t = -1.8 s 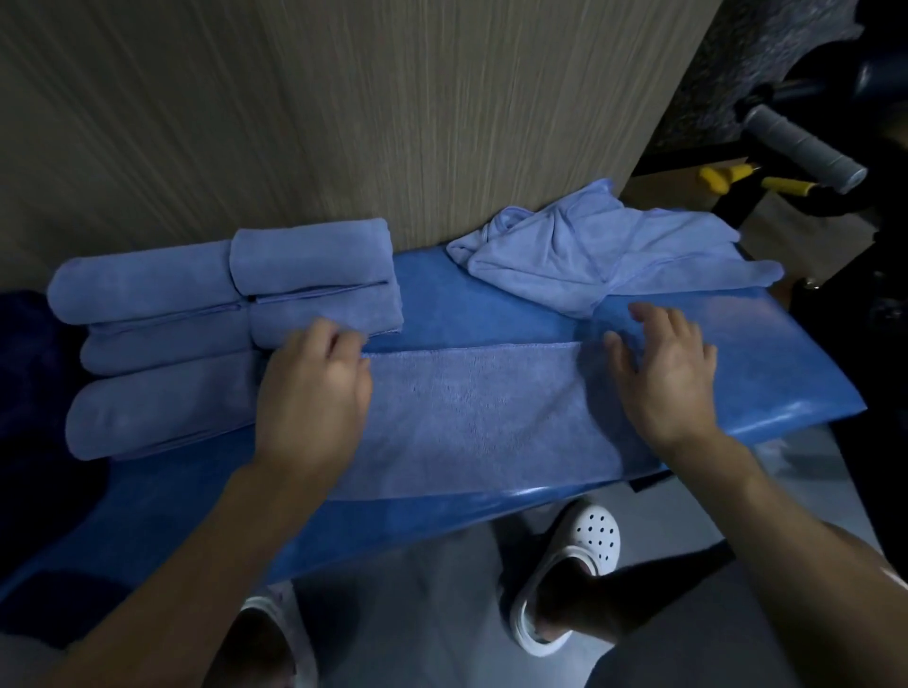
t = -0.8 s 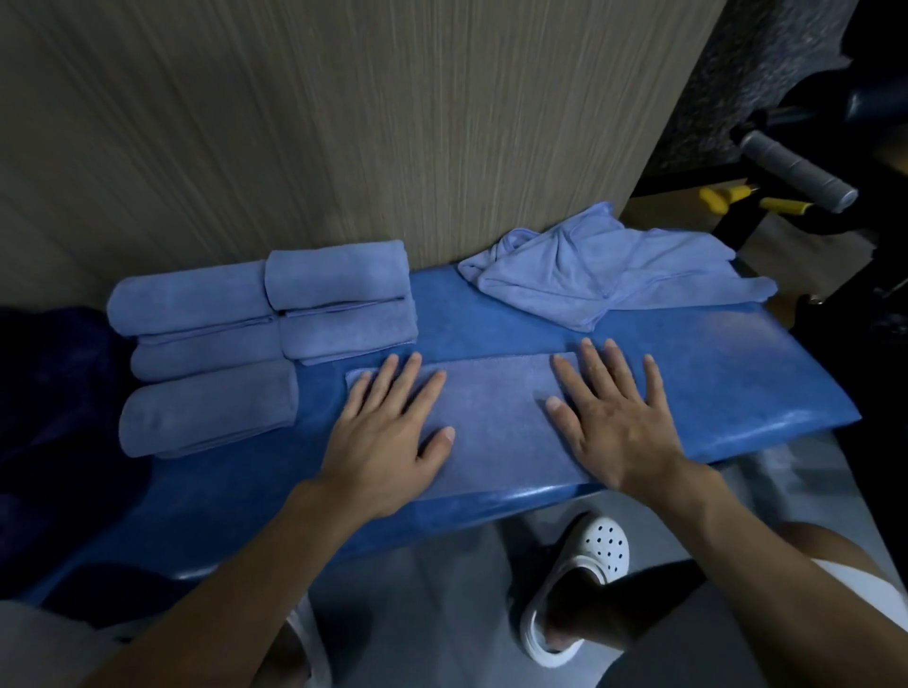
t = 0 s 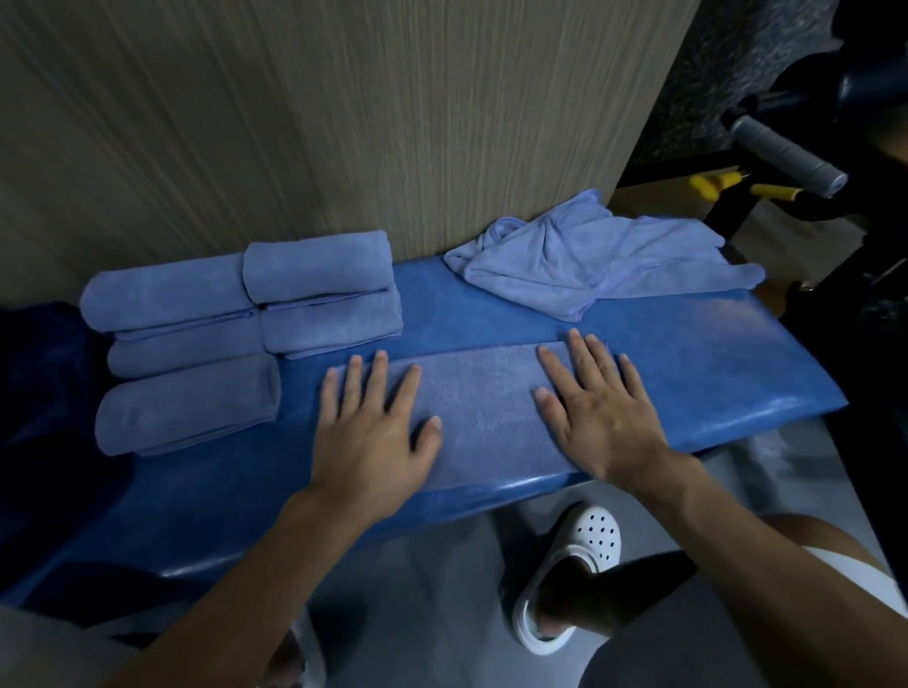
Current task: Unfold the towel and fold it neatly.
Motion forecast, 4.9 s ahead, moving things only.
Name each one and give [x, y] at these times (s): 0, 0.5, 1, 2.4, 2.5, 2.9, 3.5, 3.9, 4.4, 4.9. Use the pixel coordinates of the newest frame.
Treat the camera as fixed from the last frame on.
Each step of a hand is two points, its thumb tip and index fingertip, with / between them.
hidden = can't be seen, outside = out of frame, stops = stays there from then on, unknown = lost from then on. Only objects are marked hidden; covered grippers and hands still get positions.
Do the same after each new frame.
plain blue towel: [482, 414] [480, 415] [483, 414] [442, 454] [437, 462] [426, 451] [428, 442] [433, 440] [435, 458] [439, 463]
left hand: [426, 418]/[406, 368] [427, 415]/[420, 365] [429, 416]/[423, 364] [432, 437]/[429, 386] [415, 444]/[406, 410] [371, 406]/[336, 364] [373, 386]/[360, 382] [371, 365]/[372, 347] [372, 418]/[378, 408] [370, 436]/[380, 431]
right hand: [541, 389]/[549, 355] [541, 389]/[550, 352] [550, 386]/[561, 353] [473, 424]/[472, 397] [462, 425]/[456, 401] [456, 379]/[476, 347] [458, 377]/[468, 377] [475, 367]/[479, 354] [489, 414]/[491, 397] [499, 415]/[502, 408]

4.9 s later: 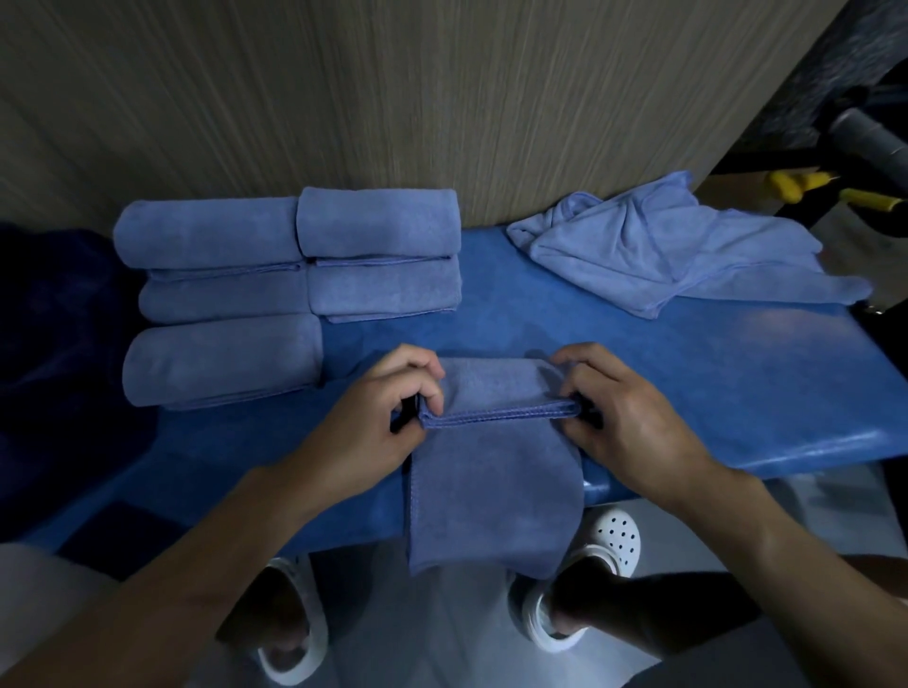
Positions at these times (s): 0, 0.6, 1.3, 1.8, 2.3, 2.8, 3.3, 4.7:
plain blue towel: [497, 461] [497, 464] [495, 462] [490, 441] [492, 450] [495, 465] [495, 461] [493, 420]
left hand: [418, 419]/[434, 416] [449, 418]/[429, 421] [451, 417]/[431, 371] [438, 377]/[438, 318] [414, 379]/[446, 360] [459, 421]/[446, 414] [461, 420]/[442, 377] [451, 434]/[466, 390]
right hand: [561, 413]/[570, 408] [548, 404]/[565, 415] [539, 419]/[548, 368] [534, 387]/[558, 358] [552, 395]/[559, 368] [542, 424]/[561, 411] [544, 421]/[550, 347] [536, 437]/[538, 375]

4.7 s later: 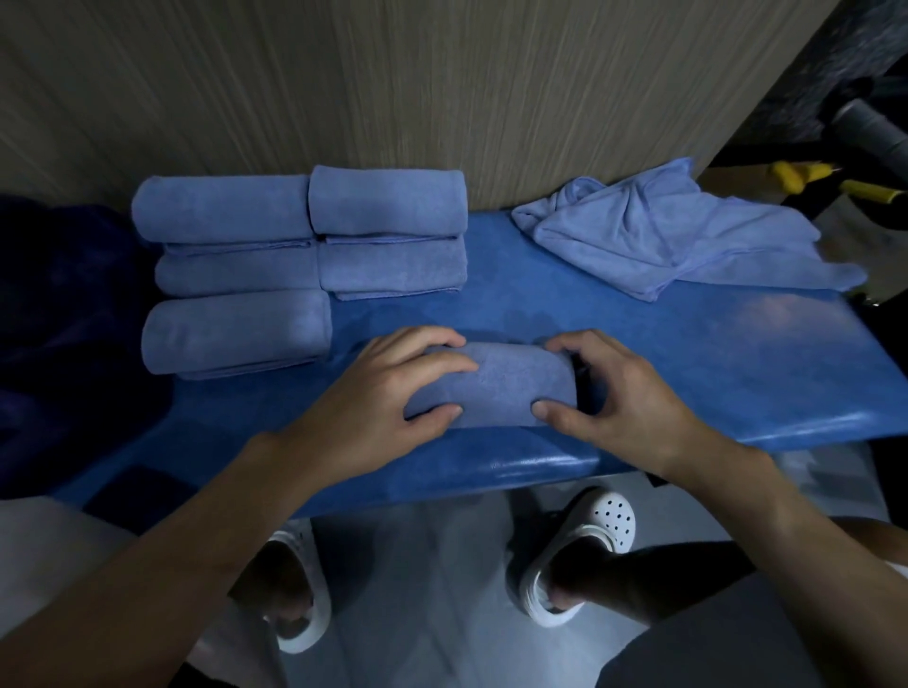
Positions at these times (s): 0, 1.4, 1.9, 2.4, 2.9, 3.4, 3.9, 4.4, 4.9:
plain blue towel: [499, 384] [415, 318] [393, 323] stops
blue towel with Yoga Fitness logo: [620, 236] [620, 236] [641, 225] [642, 221] [698, 277] [699, 361] [750, 330] [768, 332] [785, 249]
left hand: [457, 404]/[472, 364] [379, 309]/[368, 290] [584, 233]/[576, 220] [571, 205]/[579, 207] [625, 216]/[644, 202] [599, 344]/[587, 347] [652, 255]/[672, 222] [651, 273]/[642, 289] outside/[640, 22]
right hand: [538, 408]/[541, 351] [458, 310]/[480, 288] [641, 278]/[635, 273] [680, 231]/[675, 247] [840, 260]/[828, 268] [835, 373]/[833, 378] outside [903, 373]/outside outside

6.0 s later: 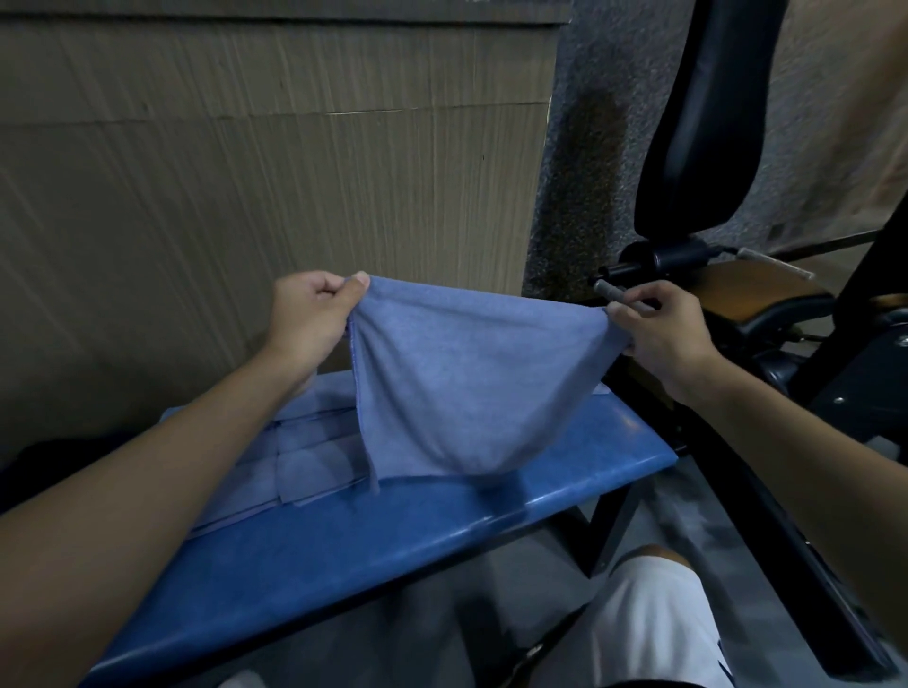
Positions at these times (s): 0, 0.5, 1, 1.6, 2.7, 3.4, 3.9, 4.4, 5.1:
blue towel with Yoga Fitness logo: [475, 376] [472, 381] [485, 374] [484, 375] [504, 326] [495, 480] [487, 490] [481, 484] [484, 481]
left hand: [362, 271]/[363, 296] [362, 267]/[364, 294] [358, 271]/[365, 293] [357, 271]/[368, 285] [390, 267]/[379, 271] [433, 460]/[435, 466] [475, 486]/[465, 462] [479, 495]/[477, 444] [480, 496]/[479, 443]
right hand: [608, 302]/[619, 302] [612, 322]/[604, 312] [633, 279]/[625, 287] [626, 310]/[629, 296] [648, 291]/[651, 289] [582, 473]/[575, 473] [531, 451]/[539, 451] [477, 412]/[472, 401] [471, 385]/[468, 379]

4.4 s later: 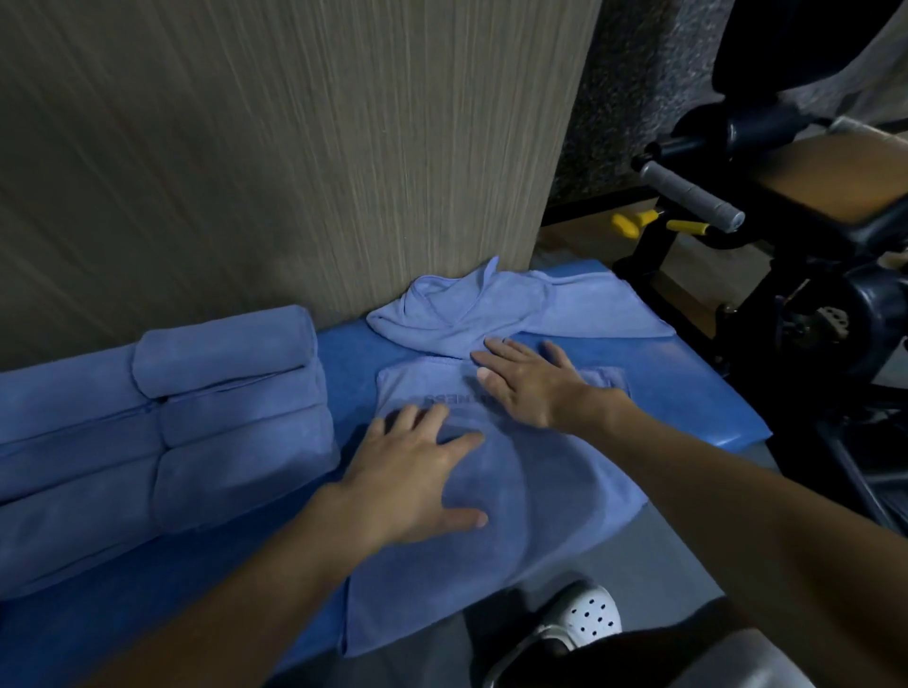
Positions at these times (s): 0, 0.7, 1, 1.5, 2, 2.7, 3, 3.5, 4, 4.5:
blue towel with Yoga Fitness logo: [490, 489] [494, 484] [492, 492] [492, 489] [488, 493] [499, 483] [504, 479] [523, 474] [576, 435] [616, 458]
crumpled blue towel: [504, 308] [500, 287] [520, 290] stops
left hand: [488, 511]/[483, 423] [488, 512]/[486, 421] [491, 479]/[482, 424] [436, 389]/[439, 372] [442, 394]/[426, 390] [435, 368]/[431, 366] [430, 359]/[423, 356] [391, 336]/[366, 341] [297, 278]/[281, 260] [275, 222]/[266, 188]
right hand: [483, 369]/[473, 348] [474, 326]/[468, 315] [525, 363]/[524, 331] [602, 404]/[617, 371] [608, 393]/[621, 393] [630, 388]/[650, 401] [644, 388]/[663, 396] [728, 323]/[712, 360] outside outside

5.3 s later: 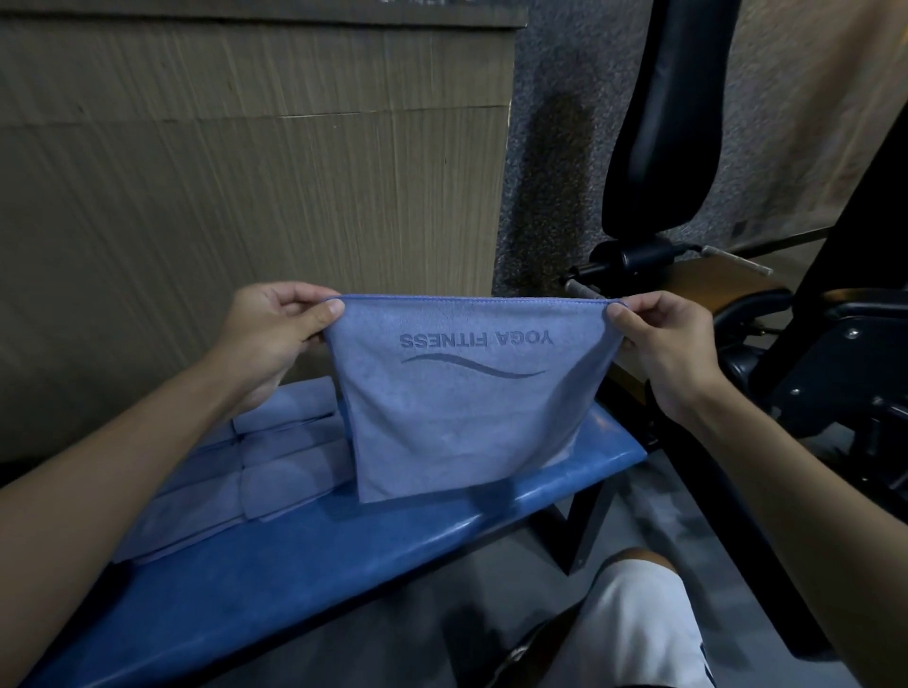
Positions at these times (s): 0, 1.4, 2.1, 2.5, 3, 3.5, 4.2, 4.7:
blue towel with Yoga Fitness logo: [468, 394] [467, 398] [478, 419] [465, 346] [471, 470] stops
left hand: [337, 305]/[338, 299] [326, 306]/[340, 295] [343, 338]/[346, 341] [342, 275]/[347, 278] [357, 494]/[361, 496] [373, 433]/[379, 436] stops
right hand: [608, 306]/[616, 313] [611, 313]/[612, 301] [616, 318]/[617, 329] [599, 274]/[599, 282] [595, 486]/[595, 491] [568, 425]/[571, 436] [555, 426]/[554, 432] [546, 422]/[550, 424]

